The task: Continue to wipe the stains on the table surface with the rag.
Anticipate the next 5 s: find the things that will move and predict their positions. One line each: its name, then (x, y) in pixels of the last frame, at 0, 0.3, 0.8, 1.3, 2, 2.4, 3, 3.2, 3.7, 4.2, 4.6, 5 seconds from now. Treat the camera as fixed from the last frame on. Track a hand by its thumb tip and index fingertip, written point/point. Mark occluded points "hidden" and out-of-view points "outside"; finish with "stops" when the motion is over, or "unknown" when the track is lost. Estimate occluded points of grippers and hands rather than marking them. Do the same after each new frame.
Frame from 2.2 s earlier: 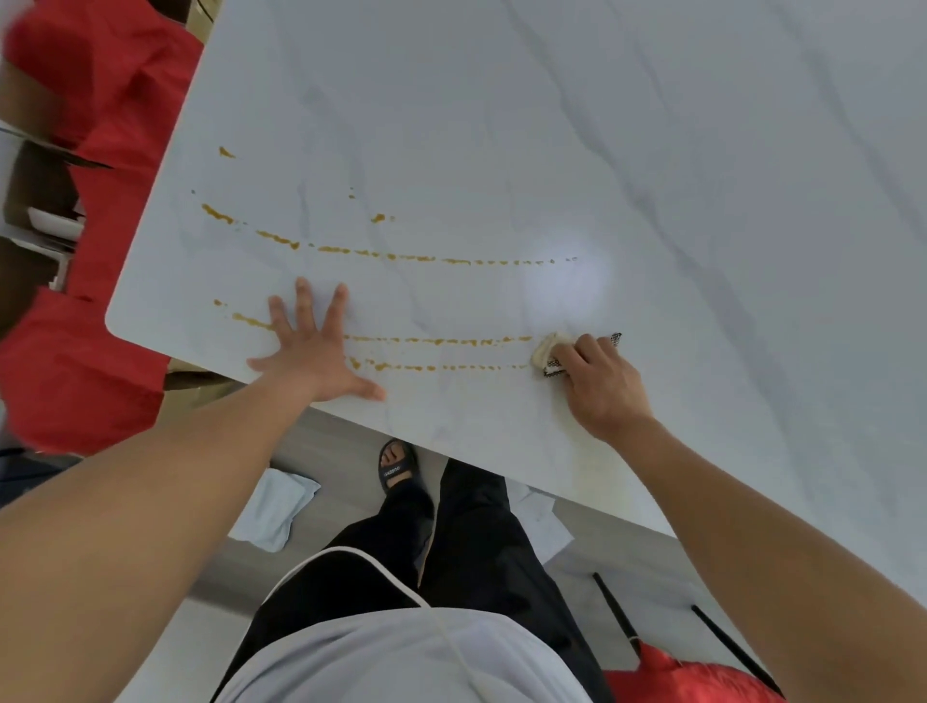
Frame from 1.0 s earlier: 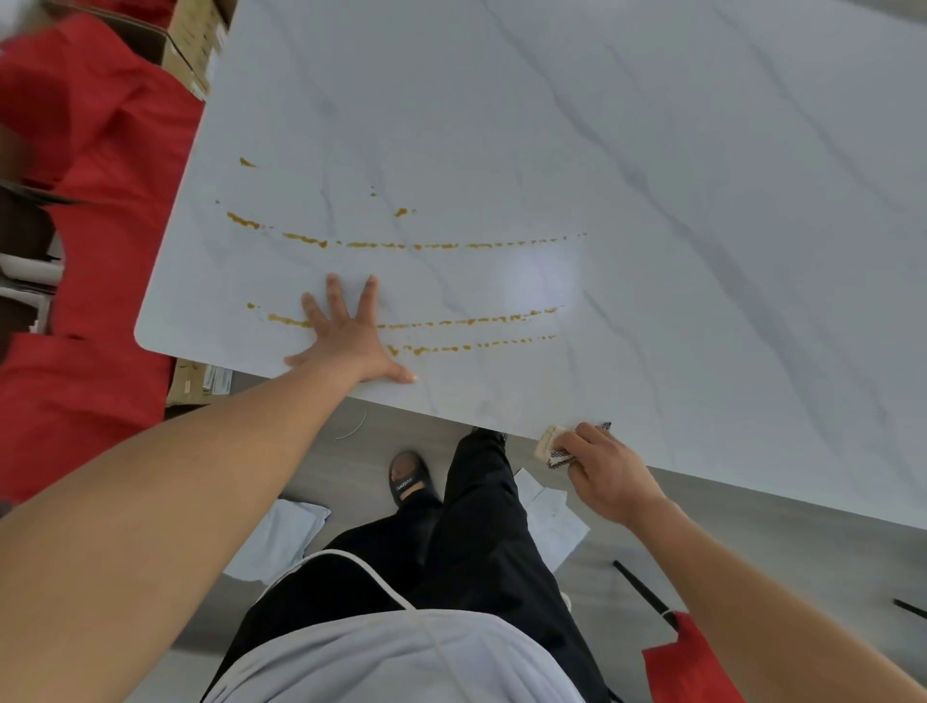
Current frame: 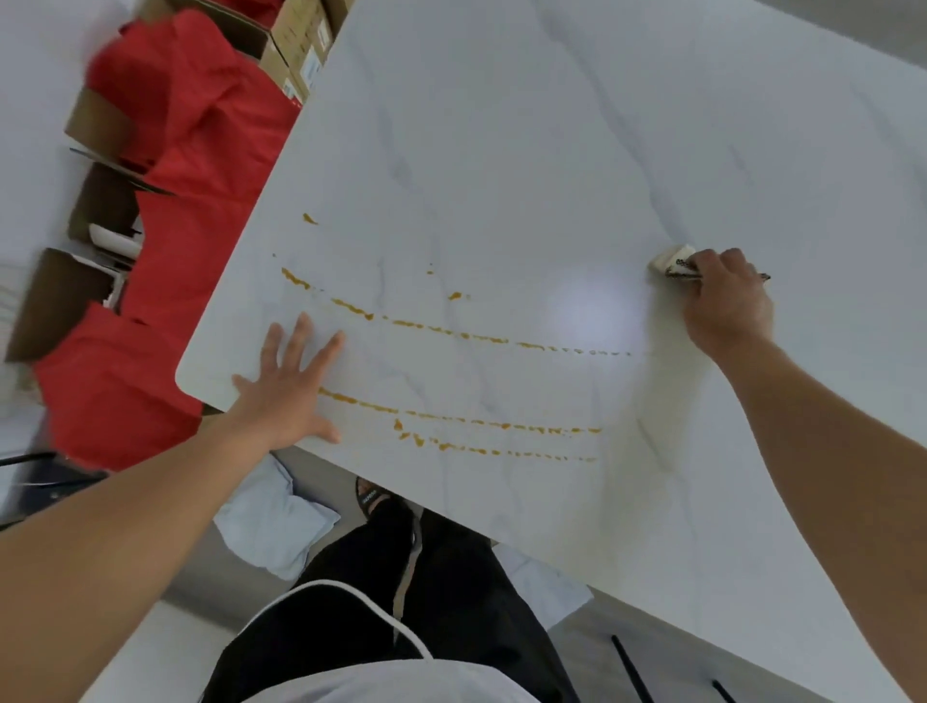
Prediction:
beige rag with dark patterned edge: (676, 264) (631, 323) (608, 354) (617, 344) (589, 402) (581, 413) (553, 480) (563, 450) (534, 518) (538, 580) (586, 411) (607, 261)
left hand: (338, 441)/(337, 331) (338, 441)/(337, 329) (337, 442)/(339, 327) (337, 445)/(340, 329) (338, 446)/(340, 331) (338, 446)/(339, 332) (339, 448)/(340, 332) (337, 451)/(340, 335) (339, 451)/(341, 336) (312, 452)/(313, 332) (282, 442)/(303, 328) (288, 434)/(304, 321)
right hand: (710, 294)/(700, 269) (655, 345)/(646, 331) (636, 370)/(625, 356) (638, 364)/(635, 352) (610, 422)/(605, 410) (603, 439)/(596, 424) (578, 494)/(567, 479) (585, 469)/(576, 452) (558, 541)/(549, 527) (554, 599)/(545, 603) (608, 429)/(596, 421) (650, 283)/(630, 265)

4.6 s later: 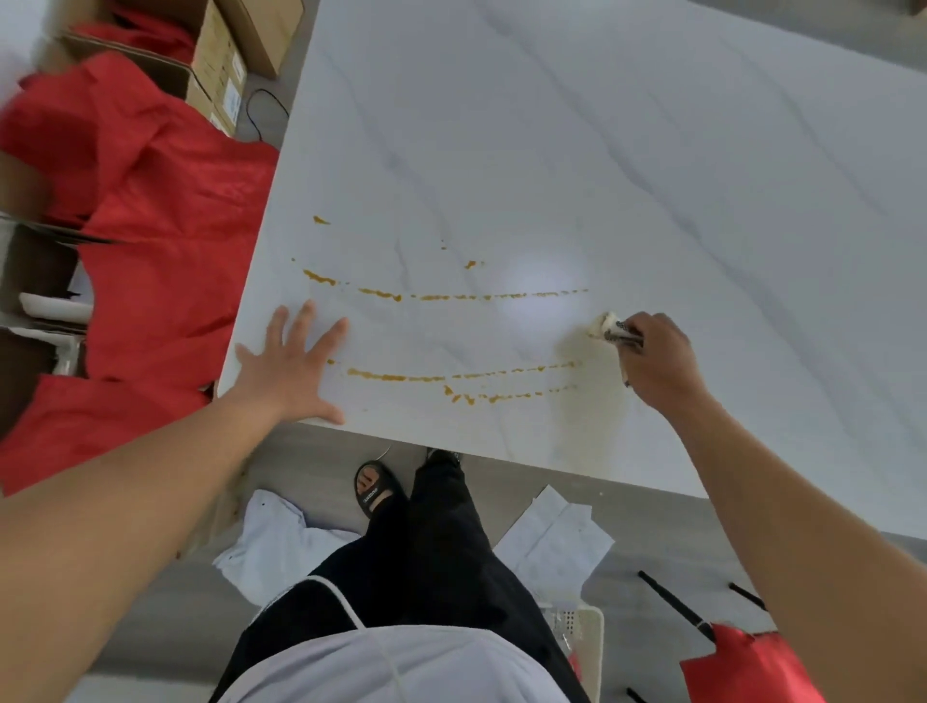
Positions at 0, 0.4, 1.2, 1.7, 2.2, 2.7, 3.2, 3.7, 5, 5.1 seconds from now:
beige rag with dark patterned edge: (613, 330) (592, 209) (562, 273) (557, 308) (569, 312) (553, 356) (544, 390) (548, 405) (571, 307) (566, 274)
left hand: (350, 427)/(344, 318) (351, 419)/(340, 312) (352, 417)/(342, 308) (350, 421)/(342, 312) (353, 422)/(343, 314) (353, 424)/(342, 316) (352, 424)/(342, 317) (351, 425)/(342, 318) (326, 415)/(326, 302) (329, 414)/(327, 300)
right hand: (635, 340)/(623, 336) (633, 218)/(610, 209) (580, 279)/(583, 284) (571, 313)/(580, 316) (585, 320)/(586, 330) (574, 365)/(571, 373) (561, 393)/(566, 401) (566, 415)/(565, 422) (585, 299)/(583, 309) (581, 268)/(580, 278)

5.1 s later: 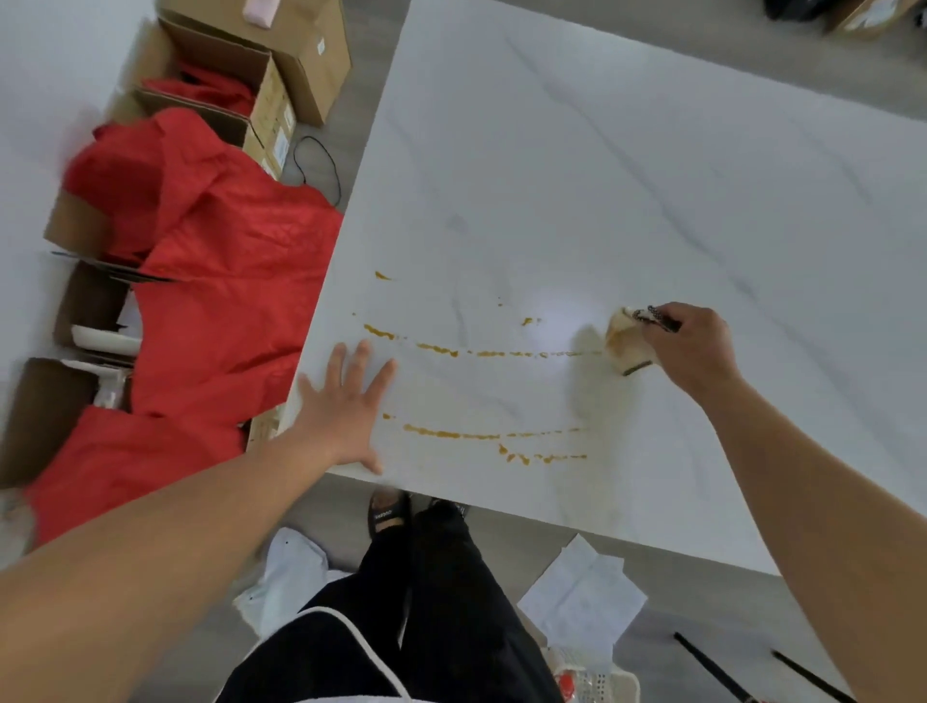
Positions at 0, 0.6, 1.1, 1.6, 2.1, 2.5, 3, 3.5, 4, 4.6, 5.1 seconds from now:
beige rag with dark patterned edge: (632, 339) (589, 275) (582, 278) (571, 350) (571, 355) (570, 383) (563, 431) (547, 484) (546, 502) (556, 553) (589, 327)
right hand: (648, 334)/(647, 344) (610, 283)/(603, 281) (594, 280)/(590, 276) (591, 354)/(580, 348) (591, 360)/(579, 350) (591, 395)/(576, 382) (588, 436)/(574, 427) (573, 491)/(558, 480) (568, 515)/(557, 501) (585, 544)/(554, 534) (608, 314)/(590, 304)

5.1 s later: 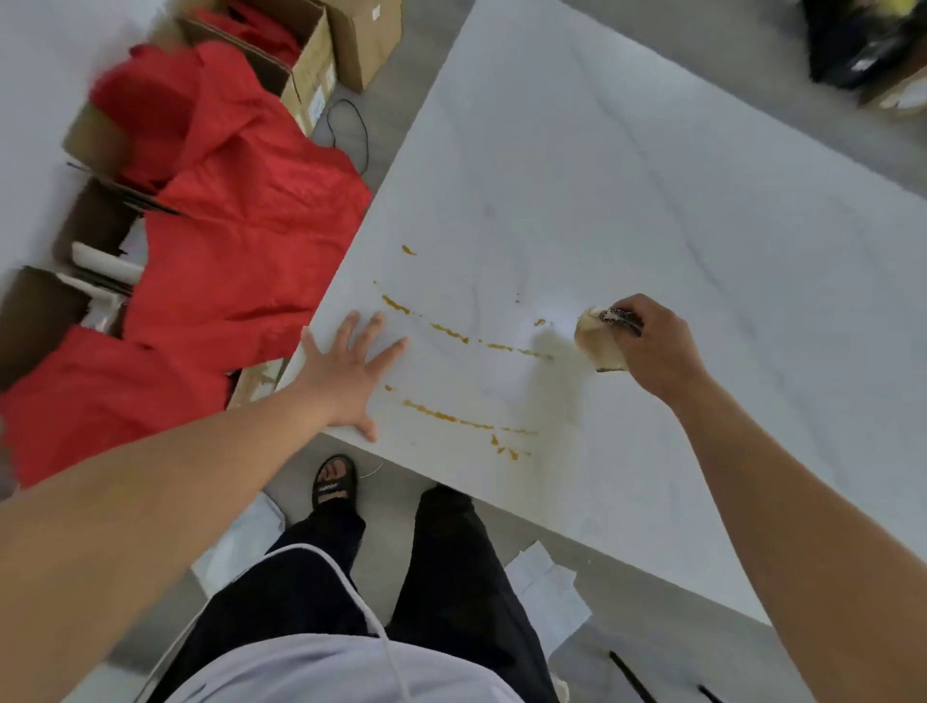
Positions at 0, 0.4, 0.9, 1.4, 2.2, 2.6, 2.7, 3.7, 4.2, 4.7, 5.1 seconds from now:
beige rag with dark patterned edge: (603, 336) (579, 290) (576, 289) (575, 296) (539, 353) (529, 377) (526, 383) (484, 495) (476, 498) (545, 327) (530, 246)
left hand: (377, 439)/(399, 333) (393, 435)/(386, 328) (437, 461)/(398, 413) (453, 474)/(398, 421) (453, 476)/(400, 417) (453, 477)/(399, 418) (453, 478)/(400, 417) (452, 477)/(398, 419) (449, 475)/(398, 419) (405, 455)/(359, 381) (401, 456)/(351, 384)
right hand: (623, 327)/(608, 315) (592, 278)/(586, 275) (595, 313)/(577, 295) (589, 315)/(571, 292) (571, 367)/(548, 355) (556, 394)/(534, 379) (555, 402)/(531, 387) (517, 505)/(490, 493) (513, 521)/(490, 508) (551, 342)/(545, 329) (547, 266)/(531, 253)

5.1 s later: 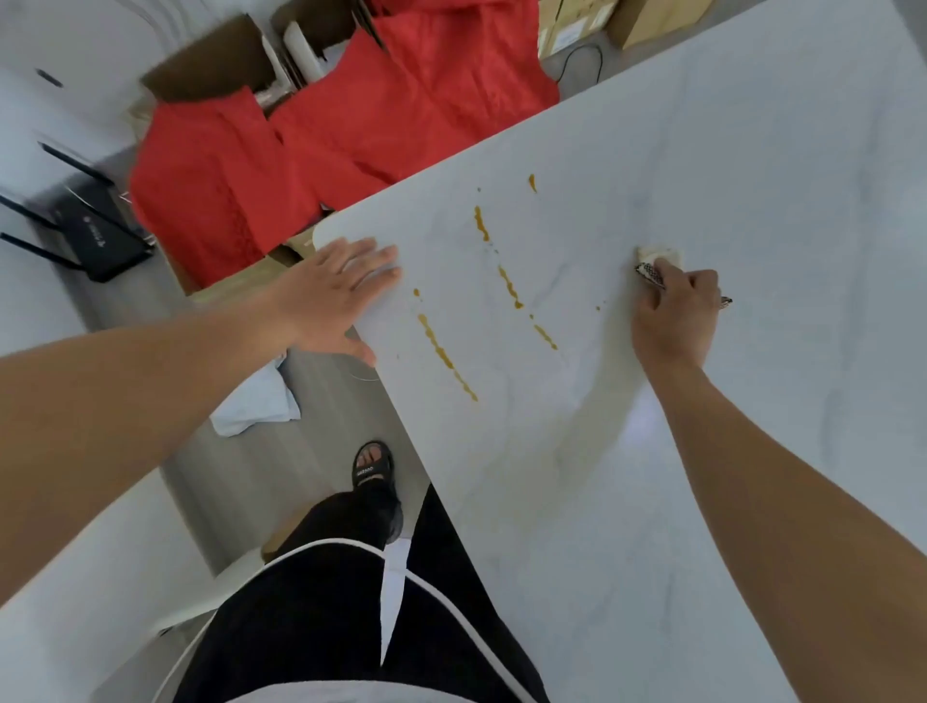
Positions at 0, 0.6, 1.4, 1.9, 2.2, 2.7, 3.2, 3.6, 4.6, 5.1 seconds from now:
beige rag with dark patterned edge: (656, 265) (593, 306) (540, 339) (468, 363) (446, 372) (459, 378) (394, 408) (505, 378) (555, 256) (540, 262)
left hand: (379, 359)/(389, 265) (381, 355)/(396, 260) (381, 353)/(398, 261) (381, 353)/(399, 263) (382, 352)/(397, 262) (382, 353)/(398, 263) (380, 356)/(395, 260) (350, 319)/(420, 235) (354, 314)/(422, 234) (343, 302)/(424, 237)
right hand: (657, 298)/(651, 275) (599, 342)/(594, 311) (542, 379)/(539, 345) (483, 401)/(474, 368) (464, 407)/(457, 378) (473, 417)/(464, 383) (405, 436)/(397, 410) (511, 383)/(498, 377) (555, 294)/(554, 259) (539, 298)/(539, 264)

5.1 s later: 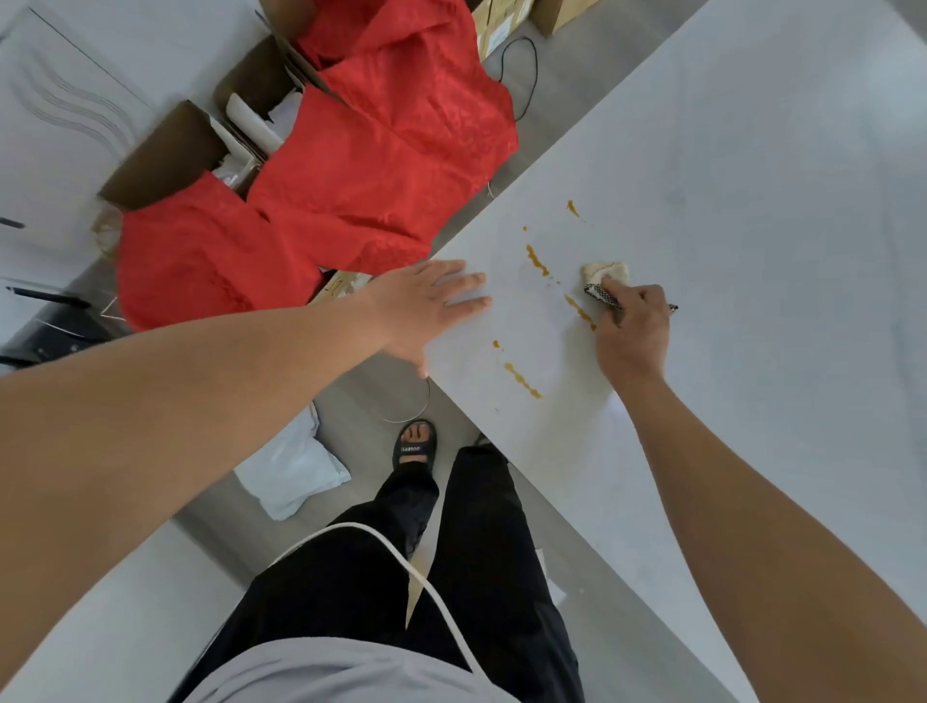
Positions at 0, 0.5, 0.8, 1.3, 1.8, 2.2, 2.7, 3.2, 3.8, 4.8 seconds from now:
beige rag with dark patterned edge: (603, 281) (579, 304) (546, 329) (513, 351) (484, 372) (451, 401) (610, 309) (614, 162) (540, 218) (534, 246)
left hand: (430, 375)/(490, 290) (429, 374)/(489, 292) (432, 377)/(489, 292) (432, 377)/(489, 295) (431, 376)/(487, 294) (430, 375)/(487, 294) (433, 373)/(488, 291) (453, 401)/(490, 326) (510, 456)/(542, 389) (510, 456)/(528, 399)
right hand: (613, 315)/(601, 282) (591, 336)/(580, 310) (567, 355)/(553, 331) (530, 384)/(519, 359) (503, 399)/(491, 377) (468, 422)/(454, 400) (602, 320)/(614, 314) (624, 179)/(614, 155) (555, 243)/(538, 220) (539, 275)/(531, 240)

